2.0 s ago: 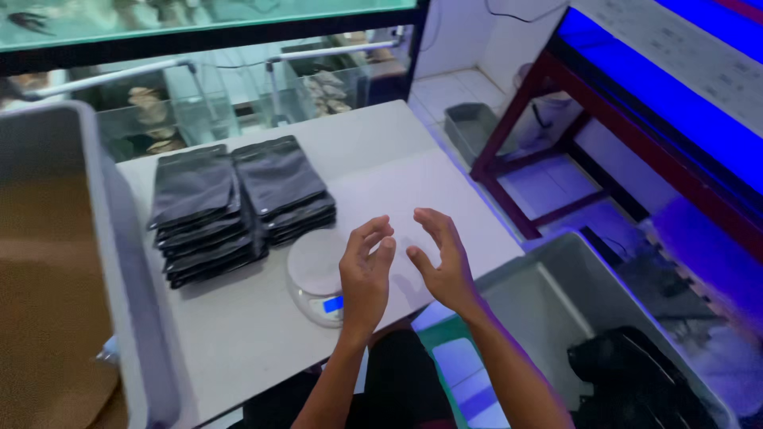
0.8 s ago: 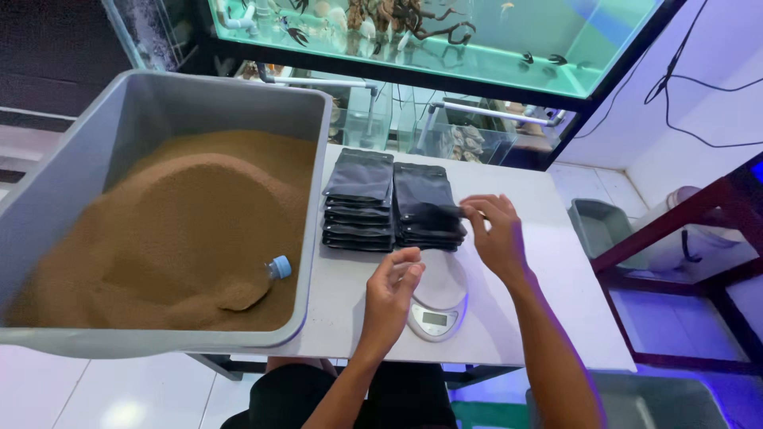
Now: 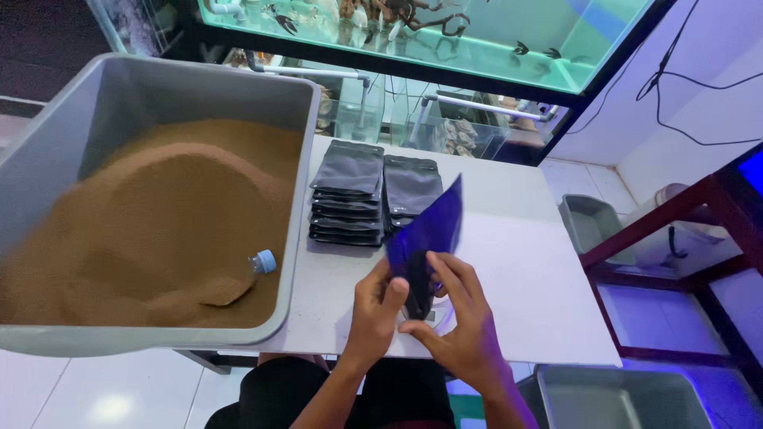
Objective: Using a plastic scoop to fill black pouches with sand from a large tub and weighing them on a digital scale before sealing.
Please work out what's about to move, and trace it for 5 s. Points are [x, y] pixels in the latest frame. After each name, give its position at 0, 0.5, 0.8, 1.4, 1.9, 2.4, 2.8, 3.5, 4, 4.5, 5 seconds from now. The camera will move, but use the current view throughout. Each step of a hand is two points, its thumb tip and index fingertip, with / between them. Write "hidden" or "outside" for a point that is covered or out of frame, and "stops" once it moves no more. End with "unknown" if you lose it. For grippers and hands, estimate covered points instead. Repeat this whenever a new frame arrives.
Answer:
black pouch: [426, 242] [398, 246] [379, 233] [369, 251] [373, 240] [428, 254] [435, 262] [438, 273] [447, 266] [435, 283] [443, 266]
left hand: [402, 278]/[418, 253] [413, 286]/[418, 253] [416, 292]/[418, 265] [402, 302]/[400, 256] [418, 281]/[434, 250] [375, 241]/[359, 208] [379, 238]/[375, 237] [370, 256]/[377, 257] [370, 257]/[378, 251] [351, 251]/[376, 255] [376, 263]/[384, 252]
right hand: [400, 325]/[431, 255] [409, 310]/[421, 258] [428, 286]/[423, 282] [427, 291]/[432, 286] [438, 306]/[421, 289] [456, 319]/[453, 278] [459, 313]/[455, 288] [477, 318]/[476, 332] [483, 308]/[487, 295] [481, 308]/[479, 325] [476, 315]/[476, 292]

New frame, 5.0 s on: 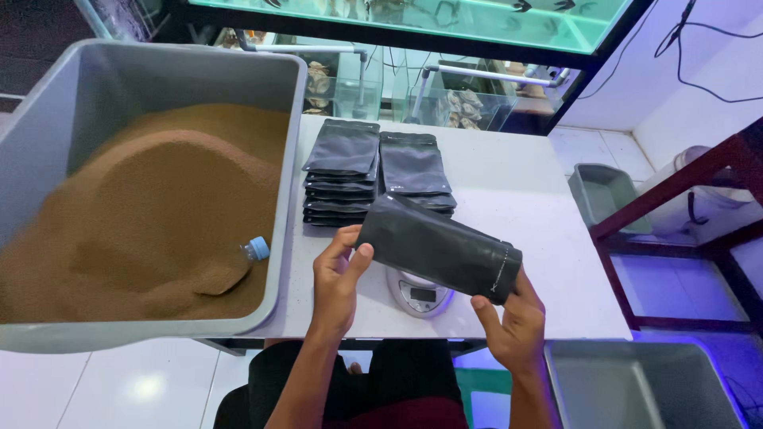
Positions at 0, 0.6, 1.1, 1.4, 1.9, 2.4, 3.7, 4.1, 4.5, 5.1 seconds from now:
black pouch: [438, 248] [429, 286] [426, 255] [286, 228] [64, 218] [84, 210] [109, 207] [110, 207] [132, 206] [123, 206]
clear plastic bottle scoop with blue cap: [235, 266] [235, 266] [235, 266] [235, 266] [264, 253] [234, 207] [230, 204] [235, 231] [212, 116] [166, 113]
left hand: [371, 247]/[379, 235] [448, 345]/[455, 254] [452, 298]/[425, 208] [315, 255]/[268, 177] [101, 228]/[27, 171] [141, 231]/[46, 172] [168, 235]/outside [162, 233]/[69, 173] [184, 238]/[86, 168] [171, 234]/[78, 171]
right hand: [477, 296]/[476, 272] [451, 324]/[459, 319] [463, 282]/[471, 220] [348, 198]/[339, 142] [278, 251]/[271, 235] [248, 208]/[250, 189] [248, 208]/[224, 198] [255, 234]/[243, 232] [244, 125]/[215, 89] [244, 130]/[153, 87]

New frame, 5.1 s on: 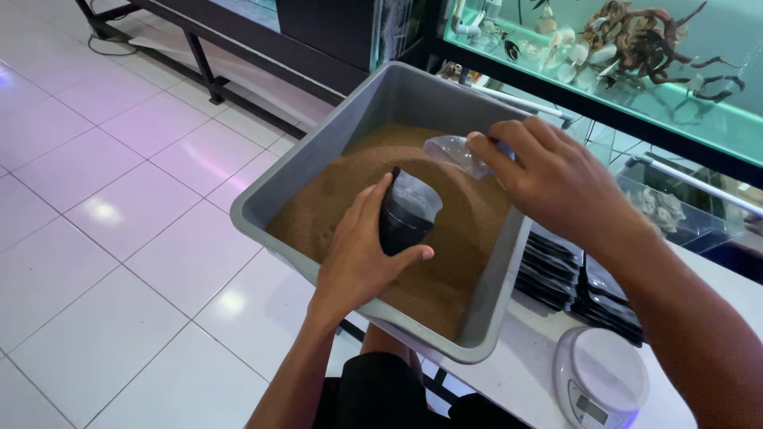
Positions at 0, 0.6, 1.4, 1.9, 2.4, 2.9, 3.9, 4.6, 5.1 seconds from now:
clear plastic bottle scoop with blue cap: [461, 154] [433, 269] [456, 186] [454, 234] [478, 229] [455, 177] [470, 240] [452, 165] [435, 286]
right hand: [510, 187]/[476, 137] [445, 284]/[432, 271] [500, 195]/[478, 163] [479, 249]/[469, 239] [508, 232]/[496, 225] [502, 193]/[469, 152] [497, 242]/[479, 235] [502, 189]/[470, 145] [449, 302]/[458, 291]

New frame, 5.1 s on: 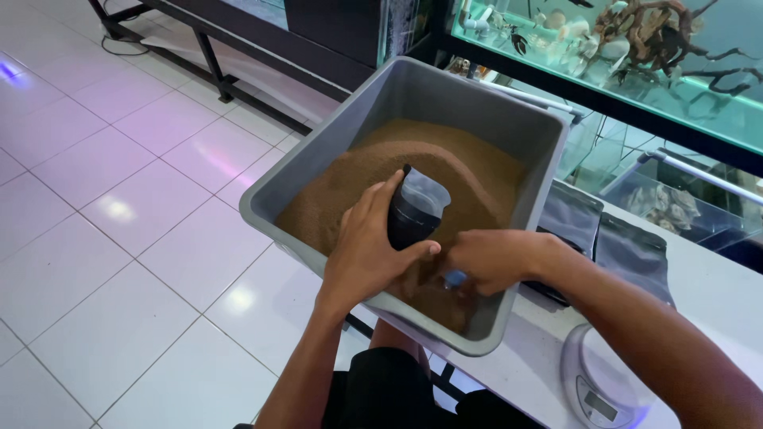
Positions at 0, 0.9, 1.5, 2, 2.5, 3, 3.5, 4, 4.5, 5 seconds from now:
clear plastic bottle scoop with blue cap: [440, 284] [465, 172] [445, 263] [483, 219] [458, 171] [451, 218] [466, 251] [480, 159] [466, 173] [448, 275]
right hand: [454, 300]/[463, 289] [517, 190]/[484, 143] [464, 279]/[462, 265] [511, 225]/[495, 212] [502, 189]/[474, 148] [471, 224]/[464, 208] [481, 262]/[478, 250] [513, 178]/[498, 134] [498, 192]/[473, 162] [463, 288]/[457, 274]

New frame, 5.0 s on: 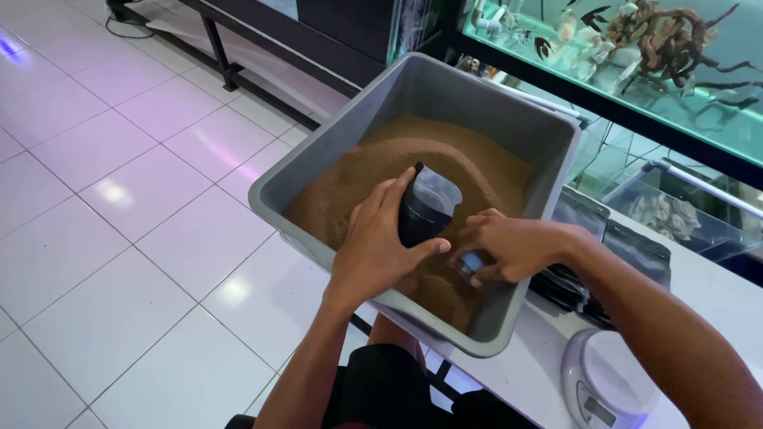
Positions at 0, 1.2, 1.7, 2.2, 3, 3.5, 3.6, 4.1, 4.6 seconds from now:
clear plastic bottle scoop with blue cap: [457, 274] [460, 211] [474, 246] [497, 158] [443, 266] [495, 219] [504, 185] [479, 164] [464, 271]
right hand: [472, 288]/[466, 274] [475, 219]/[466, 201] [479, 257]/[476, 247] [530, 178]/[517, 133] [451, 287]/[462, 272] [520, 225]/[502, 205] [528, 199]/[512, 170] [516, 174]/[501, 147] [483, 284]/[472, 275]

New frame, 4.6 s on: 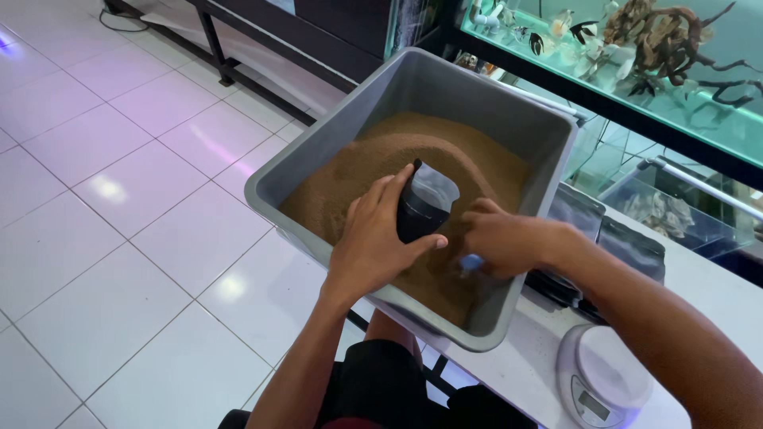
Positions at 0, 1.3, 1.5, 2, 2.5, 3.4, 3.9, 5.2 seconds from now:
clear plastic bottle scoop with blue cap: [461, 267] [480, 152] [456, 241] [479, 243] [480, 164] [443, 274] [499, 166] [482, 238]
right hand: [480, 280]/[470, 271] [513, 172]/[494, 132] [469, 252]/[458, 236] [493, 249]/[485, 237] [525, 183]/[503, 140] [455, 293]/[439, 277] [529, 180]/[516, 146] [497, 243]/[491, 230]

